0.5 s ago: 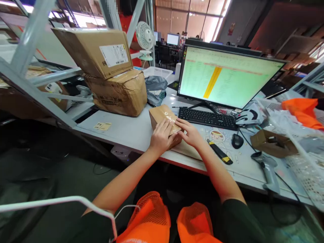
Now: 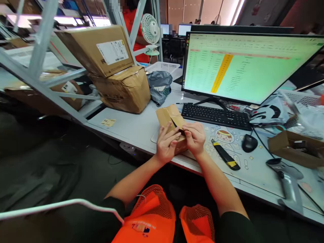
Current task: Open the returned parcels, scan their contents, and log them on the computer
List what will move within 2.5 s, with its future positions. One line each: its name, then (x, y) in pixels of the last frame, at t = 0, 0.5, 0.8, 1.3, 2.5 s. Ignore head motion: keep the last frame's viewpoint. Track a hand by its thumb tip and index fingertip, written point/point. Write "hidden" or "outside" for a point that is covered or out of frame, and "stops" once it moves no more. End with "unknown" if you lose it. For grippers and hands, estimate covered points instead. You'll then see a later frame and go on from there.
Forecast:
small brown cardboard box: (173, 128) (180, 126) (178, 126) (177, 128) hidden
white product box with black logo: hidden (174, 120) (174, 120) (174, 120) (179, 131)
left hand: (176, 140)/(182, 133) (180, 143)/(175, 134) (172, 148)/(167, 142) (167, 116)/(161, 110) (163, 126)/(178, 124)
right hand: (186, 130)/(181, 129) (204, 118)/(200, 129) (205, 116)/(198, 121) (189, 128)/(188, 121) unknown

